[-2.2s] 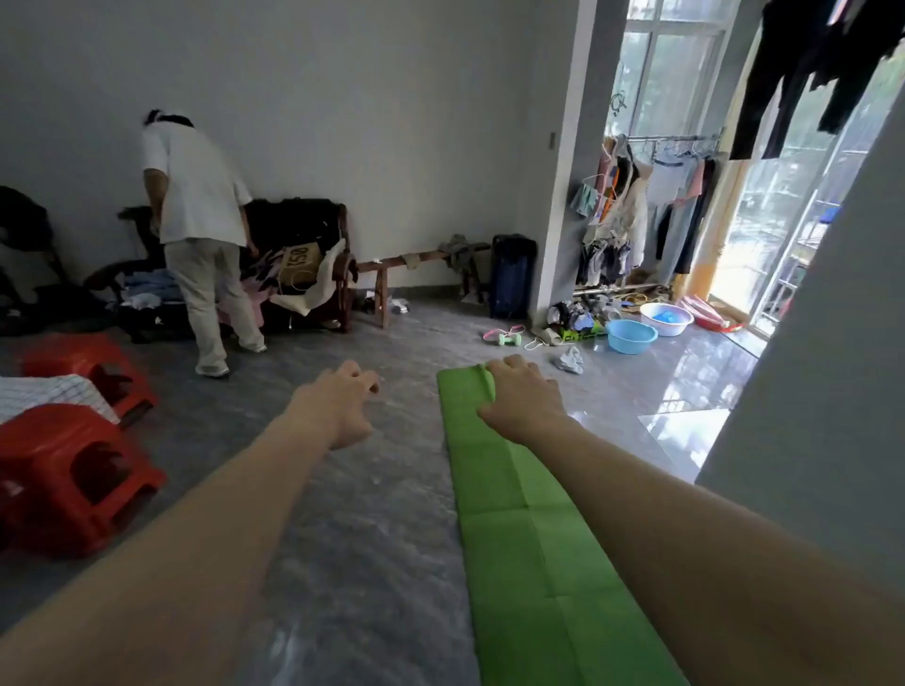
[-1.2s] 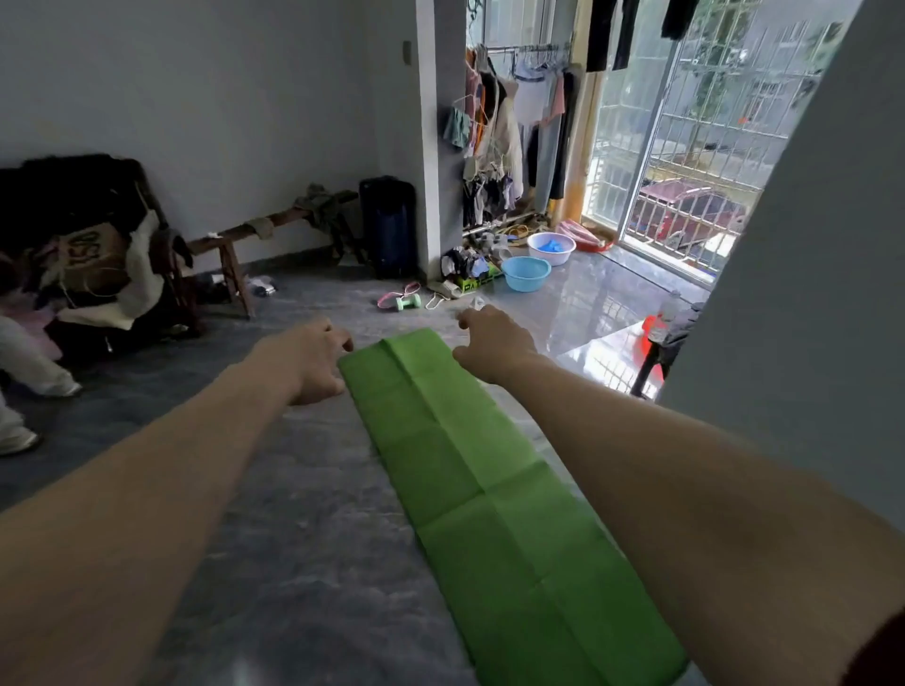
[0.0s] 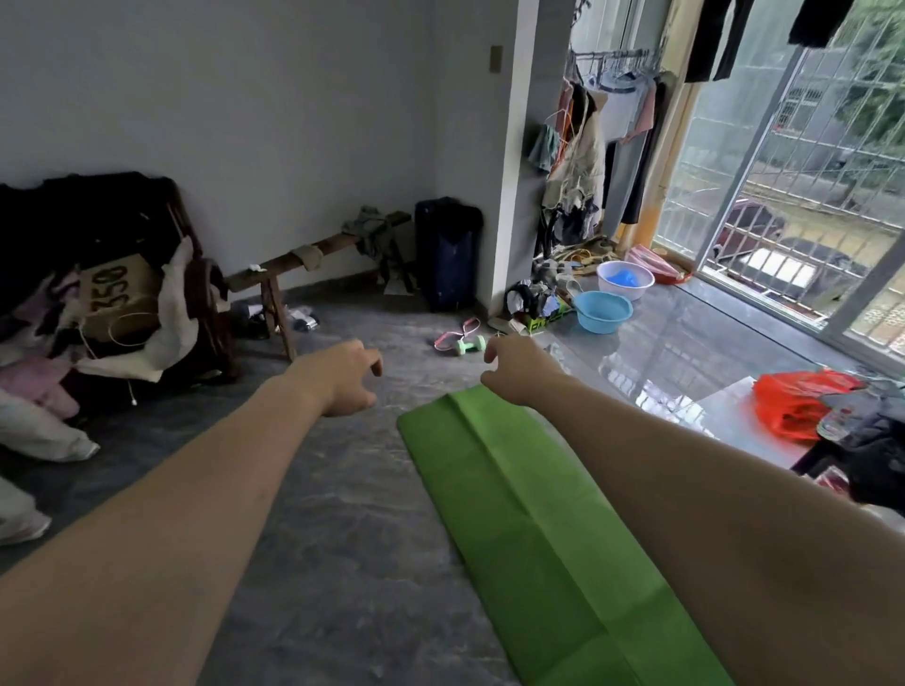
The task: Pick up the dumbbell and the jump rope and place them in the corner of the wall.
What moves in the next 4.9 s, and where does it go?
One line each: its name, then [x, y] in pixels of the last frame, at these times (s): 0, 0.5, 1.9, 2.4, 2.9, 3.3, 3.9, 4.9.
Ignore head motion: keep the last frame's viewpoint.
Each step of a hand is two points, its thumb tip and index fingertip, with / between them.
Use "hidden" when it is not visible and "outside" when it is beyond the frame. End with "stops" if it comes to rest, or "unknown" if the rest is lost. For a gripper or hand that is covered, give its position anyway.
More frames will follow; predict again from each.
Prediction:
left hand: [374, 397]/[380, 374] [335, 314]/[341, 307] [285, 196]/[289, 195] [333, 186]/[339, 187] [383, 183]/[389, 185] [412, 200]/[418, 202] [411, 269]/[416, 272] [454, 329]/[461, 331]
right hand: [489, 371]/[481, 350] [444, 306]/[443, 299] [364, 214]/[368, 213] [399, 213]/[403, 214] [427, 207]/[433, 209] [430, 213]/[440, 216] [421, 278]/[431, 282] [466, 343]/[475, 349]

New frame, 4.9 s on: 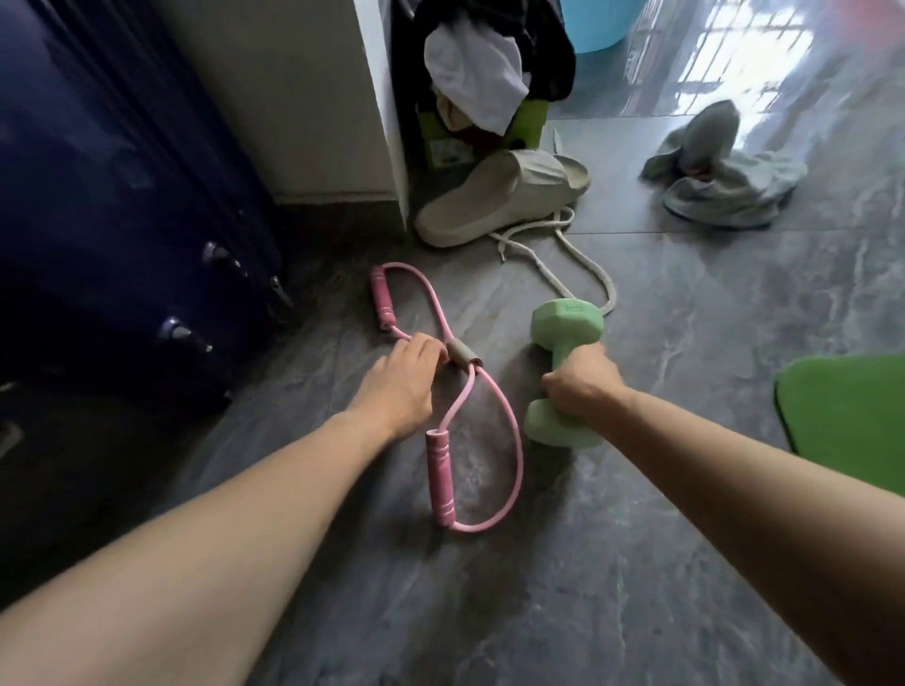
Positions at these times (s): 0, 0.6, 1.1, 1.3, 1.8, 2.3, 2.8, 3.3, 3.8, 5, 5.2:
light green dumbbell: [564, 371] [566, 372] [645, 487] [841, 561] hidden hidden hidden hidden hidden hidden hidden
pink jump rope: [460, 382] [458, 397] [422, 453] [441, 471] hidden hidden hidden hidden hidden hidden hidden
left hand: [417, 384]/[441, 359] [471, 370]/[474, 353] [426, 450]/[421, 424] [441, 434]/[477, 408] unknown
right hand: [549, 380]/[588, 362] [539, 364]/[561, 373] [574, 452]/[603, 477] [700, 475]/[748, 510] unknown

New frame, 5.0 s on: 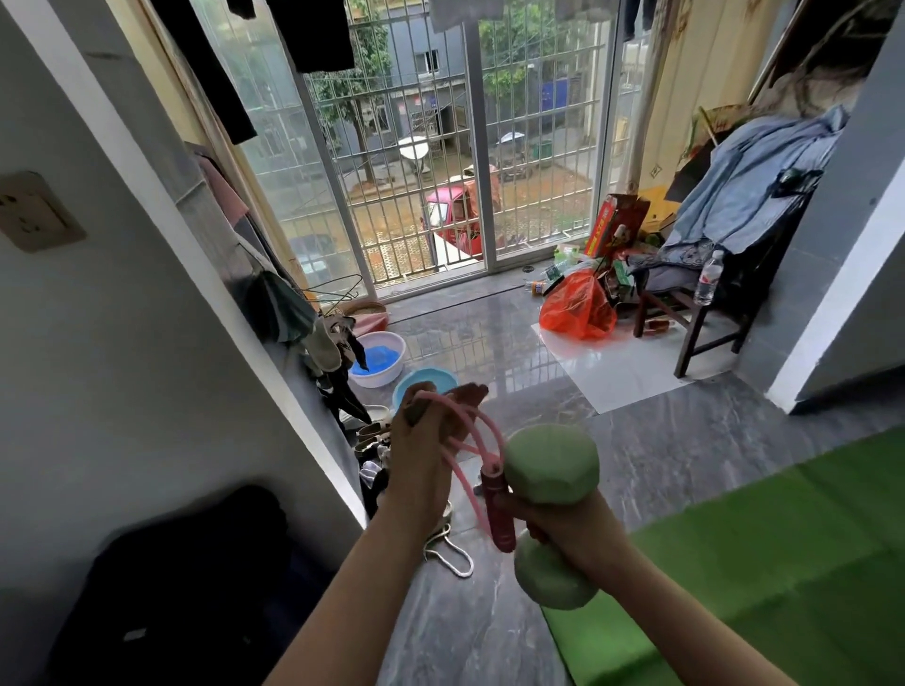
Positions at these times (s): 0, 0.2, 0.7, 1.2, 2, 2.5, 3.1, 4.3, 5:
light green dumbbell: [554, 512] [558, 541] [584, 601] outside outside hidden hidden outside outside
pink jump rope: [477, 467] [454, 509] [460, 573] [575, 664] outside outside outside outside outside
left hand: [456, 400]/[455, 398] [450, 426]/[455, 420] [488, 519]/[487, 497] [632, 615]/[605, 611] outside outside outside outside outside
right hand: [503, 505]/[518, 506] [506, 536]/[522, 527] [544, 577]/[553, 581] outside outside outside outside outside outside

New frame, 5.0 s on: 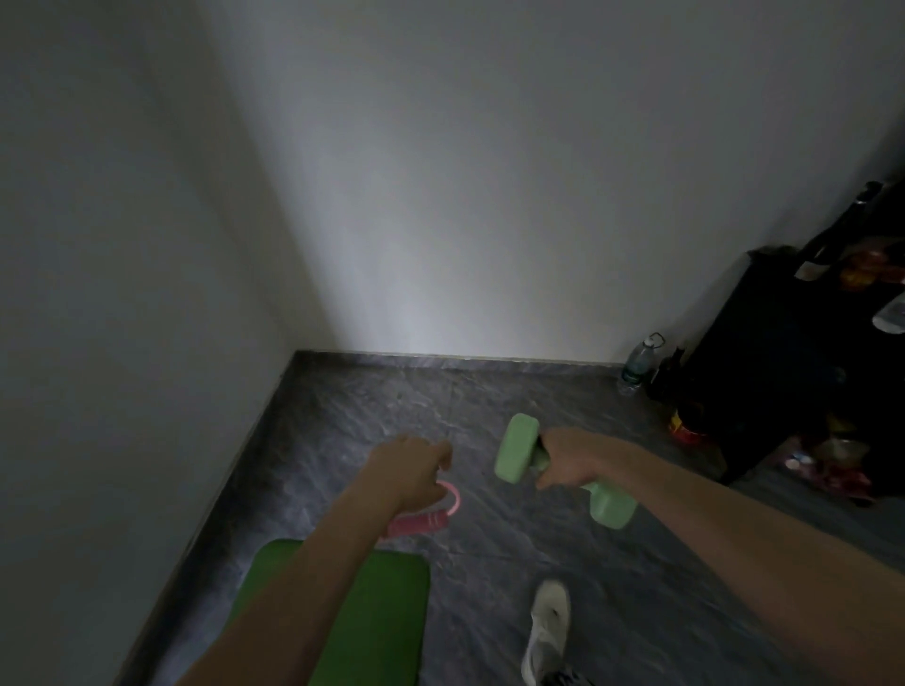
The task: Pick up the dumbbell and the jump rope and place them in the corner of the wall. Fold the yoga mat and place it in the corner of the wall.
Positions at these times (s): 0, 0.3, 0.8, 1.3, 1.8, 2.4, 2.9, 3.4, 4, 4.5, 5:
light green dumbbell: [563, 471] [563, 356] [527, 300] [465, 270] [464, 331] [466, 363] [466, 362] [459, 349] stops
pink jump rope: [428, 515] [453, 413] [448, 329] [394, 297] [408, 349] [433, 364] [431, 369] [423, 369] stops
left hand: [444, 486]/[444, 463] [468, 397]/[459, 394] [441, 321]/[432, 327] [382, 296]/[382, 301] [401, 350]/[402, 352] [425, 364]/[425, 367] [427, 371]/[426, 373] [429, 367]/[431, 352] [400, 312]/[399, 310] [349, 228]/[345, 230] [249, 232]/[243, 237]
right hand: [534, 485]/[540, 457] [541, 380]/[537, 369] [513, 330]/[512, 329] [467, 300]/[464, 300] [470, 358]/[463, 358] [473, 379]/[468, 376] [471, 377]/[469, 373] [462, 370]/[465, 362] [425, 305]/[424, 299] [359, 213]/[348, 210] [289, 202]/[271, 199]

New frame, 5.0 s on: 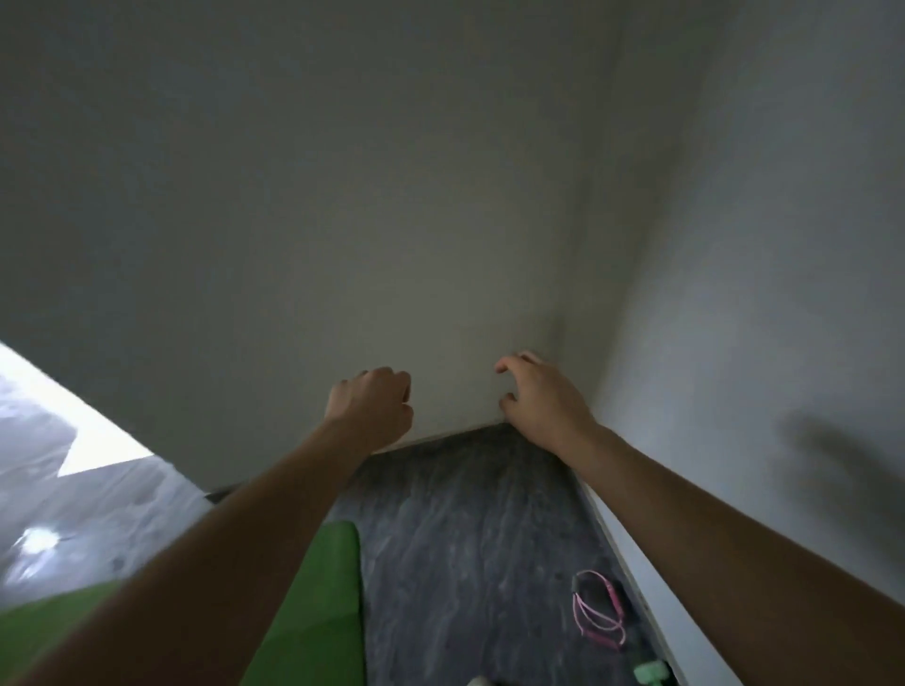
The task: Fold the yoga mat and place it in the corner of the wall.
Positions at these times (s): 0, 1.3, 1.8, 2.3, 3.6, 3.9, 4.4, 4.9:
right hand: [509, 395]/[498, 368] outside outside outside outside outside outside outside

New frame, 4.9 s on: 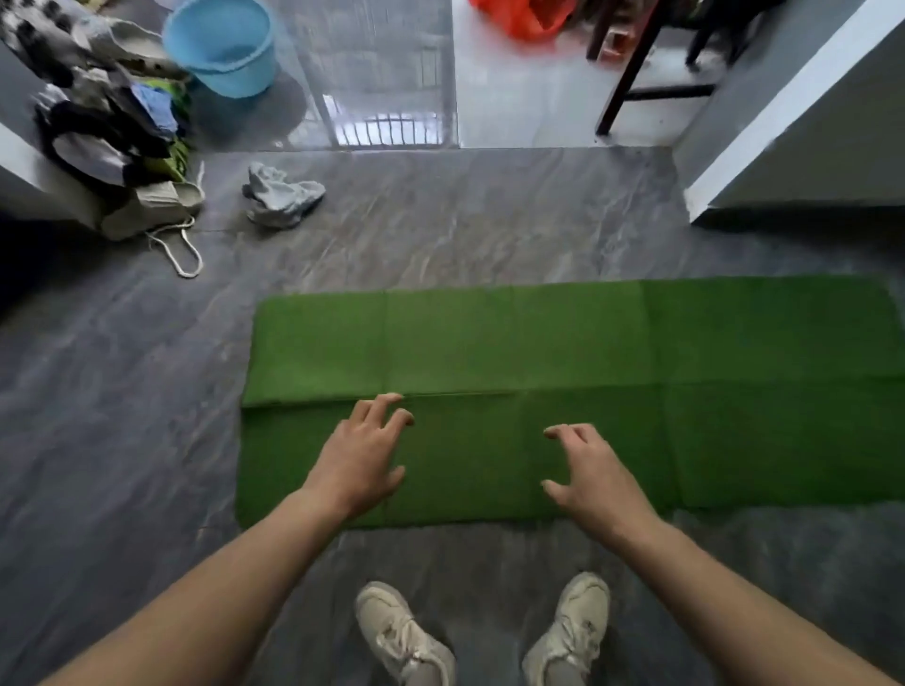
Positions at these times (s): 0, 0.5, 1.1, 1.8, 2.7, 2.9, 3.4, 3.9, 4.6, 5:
green yoga mat: [594, 392] [594, 392] [594, 392] [594, 392] [594, 392] [524, 405] [525, 397] [513, 370] [502, 338] [500, 342]
left hand: [403, 465]/[409, 414] [453, 467]/[453, 443] [473, 464]/[468, 437] [497, 519]/[500, 478] [522, 526]/[534, 508] [529, 511]/[535, 508] [516, 467]/[519, 464] [467, 407]/[466, 399] [463, 389]/[464, 360] [471, 391]/[469, 365]
right hand: [539, 479]/[546, 428] [511, 460]/[510, 433] [515, 449]/[513, 421] [519, 468]/[514, 431] [529, 476]/[525, 444] [537, 464]/[539, 457] [574, 466]/[569, 464] [581, 381]/[576, 381] [527, 372]/[544, 356] [519, 383]/[529, 358]

